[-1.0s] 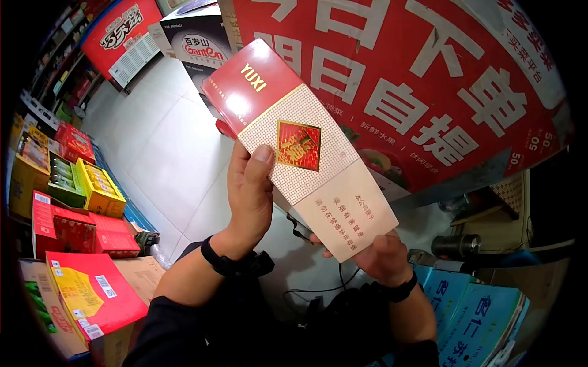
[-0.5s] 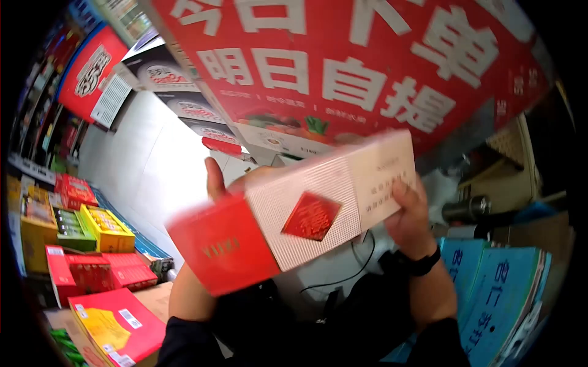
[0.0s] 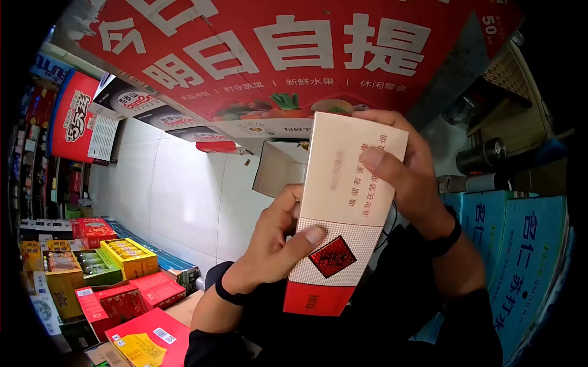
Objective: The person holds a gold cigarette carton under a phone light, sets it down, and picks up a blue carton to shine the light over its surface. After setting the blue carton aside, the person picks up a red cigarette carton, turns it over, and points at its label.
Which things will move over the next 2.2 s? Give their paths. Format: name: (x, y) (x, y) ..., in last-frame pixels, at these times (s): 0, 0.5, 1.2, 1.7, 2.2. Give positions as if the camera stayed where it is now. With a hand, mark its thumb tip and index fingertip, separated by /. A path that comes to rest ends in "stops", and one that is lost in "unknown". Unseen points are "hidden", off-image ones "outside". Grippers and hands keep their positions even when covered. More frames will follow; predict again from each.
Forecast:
left hand: (321, 228)/(322, 190) (325, 230)/(323, 196) (323, 225)/(327, 194) (331, 210)/(335, 188) (325, 216)/(327, 193)
right hand: (364, 150)/(355, 121) (366, 156)/(359, 121) (362, 157)/(357, 125) (352, 162)/(356, 132) (352, 163)/(356, 129)

